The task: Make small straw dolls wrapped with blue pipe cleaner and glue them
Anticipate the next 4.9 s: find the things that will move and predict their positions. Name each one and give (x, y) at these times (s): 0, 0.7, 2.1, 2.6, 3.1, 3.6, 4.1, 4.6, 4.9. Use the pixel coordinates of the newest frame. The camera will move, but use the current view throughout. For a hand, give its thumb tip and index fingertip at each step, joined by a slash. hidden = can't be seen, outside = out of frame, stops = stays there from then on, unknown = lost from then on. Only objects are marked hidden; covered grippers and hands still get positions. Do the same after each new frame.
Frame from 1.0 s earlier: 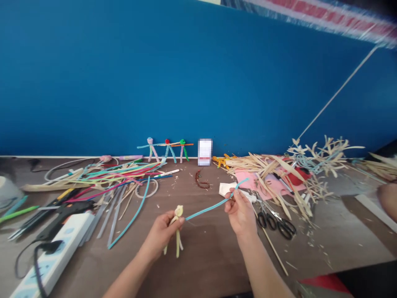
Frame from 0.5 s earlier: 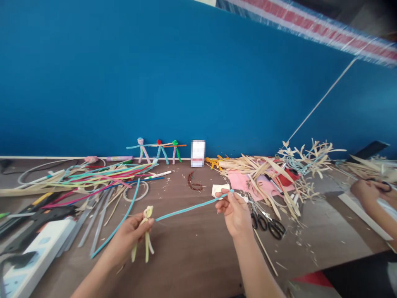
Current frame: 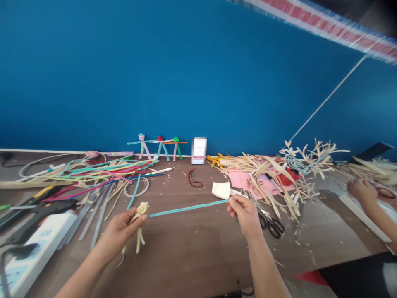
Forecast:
pale yellow straw doll: (140, 222) (141, 224) (159, 219) (168, 220) (176, 219) stops
light blue pipe cleaner: (191, 208) (194, 208) (194, 232) (219, 190) (216, 197) (217, 201) (218, 203) (219, 203) (215, 205)
left hand: (149, 217)/(142, 226) (152, 215)/(145, 224) (164, 211)/(170, 210) (172, 210)/(175, 211) (182, 212)/(183, 214) (178, 211)/(180, 215) stops
right hand: (229, 199)/(229, 206) (237, 197)/(238, 206) (190, 216)/(184, 223) (223, 181)/(219, 188) (222, 187)/(219, 194) (220, 193)/(215, 199) stops

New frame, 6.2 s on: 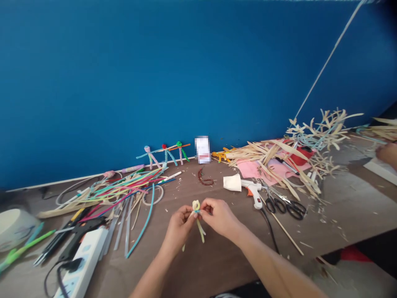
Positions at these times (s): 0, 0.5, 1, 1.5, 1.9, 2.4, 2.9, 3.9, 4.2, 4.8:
pale yellow straw doll: (197, 217) (198, 218) (195, 220) (193, 226) (195, 240) (188, 230) (187, 228) (195, 244) (202, 236) (196, 225)
light blue pipe cleaner: (198, 213) (199, 214) (197, 217) (197, 220) (236, 193) (234, 207) (221, 217) (228, 208) (229, 203) (242, 210)
left hand: (200, 212)/(198, 214) (199, 213)/(199, 213) (195, 215)/(197, 217) (196, 219)/(195, 227) (199, 238)/(199, 244) (194, 216)/(196, 222) (195, 218)/(192, 227) (201, 240)/(202, 249) (197, 238)/(201, 248) (197, 222)/(196, 234)
right hand: (202, 212)/(200, 213) (203, 212)/(203, 216) (200, 217)/(200, 220) (202, 219)/(200, 222) (206, 224)/(204, 226) (201, 220)/(196, 219) (206, 219)/(200, 224) (209, 223)/(204, 226) (209, 222)/(206, 224) (207, 226)/(205, 229)

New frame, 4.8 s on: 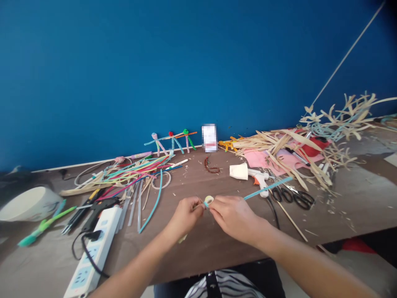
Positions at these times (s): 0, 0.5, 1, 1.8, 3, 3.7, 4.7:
pale yellow straw doll: (203, 208) (199, 212) (203, 211) (208, 207) (199, 209) (210, 213) (207, 206)
light blue pipe cleaner: (249, 196) (257, 202) (262, 203) (247, 195) (243, 205) (245, 190) (249, 204)
left hand: (204, 205)/(203, 216) (207, 204)/(203, 214) (210, 209)/(208, 214) (206, 210)/(207, 213) (208, 198)/(205, 209) (213, 215)/(210, 222) (208, 208)/(208, 212)
right hand: (214, 209)/(212, 212) (218, 205)/(216, 209) (222, 203)/(217, 204) (215, 200)/(214, 201) (221, 203)/(216, 204) (223, 206)/(221, 208) (219, 208)/(215, 208)

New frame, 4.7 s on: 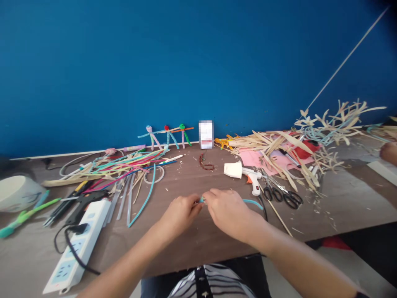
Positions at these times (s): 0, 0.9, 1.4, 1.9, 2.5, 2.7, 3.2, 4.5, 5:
pale yellow straw doll: (200, 202) (191, 207) (191, 208) (194, 208) (198, 213) (199, 207) (202, 188) (200, 199) (201, 201)
light blue pipe cleaner: (242, 201) (205, 196) (205, 196) (205, 199) (204, 200) (206, 195) (206, 184) (204, 188) (204, 190)
left hand: (201, 204)/(200, 208) (200, 190)/(201, 196) (201, 191)/(200, 196) (200, 194)/(203, 200) (202, 196)/(207, 207) (201, 191)/(208, 198) (205, 201)/(205, 180) (205, 191)/(206, 194) (205, 193)/(206, 195)
right hand: (211, 204)/(207, 204) (212, 204)/(205, 199) (214, 202)/(207, 199) (215, 200)/(212, 202) (210, 202)/(204, 197) (210, 196)/(207, 194) (209, 186)/(208, 185) (208, 189)/(203, 186) (207, 191)/(202, 184)

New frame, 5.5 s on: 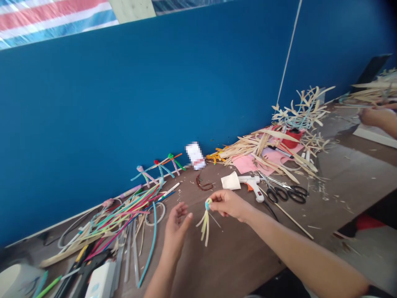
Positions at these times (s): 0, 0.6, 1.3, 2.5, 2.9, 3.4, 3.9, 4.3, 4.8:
pale yellow straw doll: (206, 217) (202, 213) (199, 211) (195, 226) (202, 217) (205, 205) (201, 209) (202, 223) (205, 227)
light blue pipe cleaner: (207, 204) (202, 208) (199, 207) (201, 211) (206, 202) (204, 203) (200, 206) (204, 208) (208, 213)
left hand: (192, 214)/(189, 204) (206, 215)/(205, 203) (201, 213)/(199, 203) (201, 213)/(203, 218) (194, 205)/(201, 203) (208, 208)/(206, 197) (204, 209)/(205, 202) (204, 210)/(210, 209) (208, 214)/(214, 217)
right hand: (208, 206)/(207, 206) (203, 208)/(203, 209) (204, 209)/(208, 212) (204, 213)/(199, 210) (209, 202)/(208, 203) (205, 203)/(207, 203) (206, 206)/(208, 207) (209, 210)/(212, 208) (212, 215)/(205, 211)

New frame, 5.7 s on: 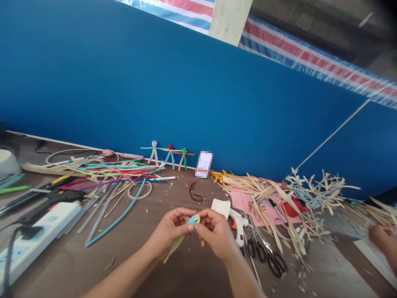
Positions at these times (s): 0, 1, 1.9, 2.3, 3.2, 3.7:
pale yellow straw doll: (186, 229) (180, 230) (191, 212) (190, 212) (182, 224) (177, 231)
light blue pipe cleaner: (193, 220) (190, 219) (192, 210) (192, 210) (190, 211) (187, 218)
right hand: (194, 225)/(194, 221) (192, 223)/(188, 212) (194, 211)/(194, 210) (193, 212)/(195, 208) (194, 217)/(194, 218) (189, 224)/(194, 222)

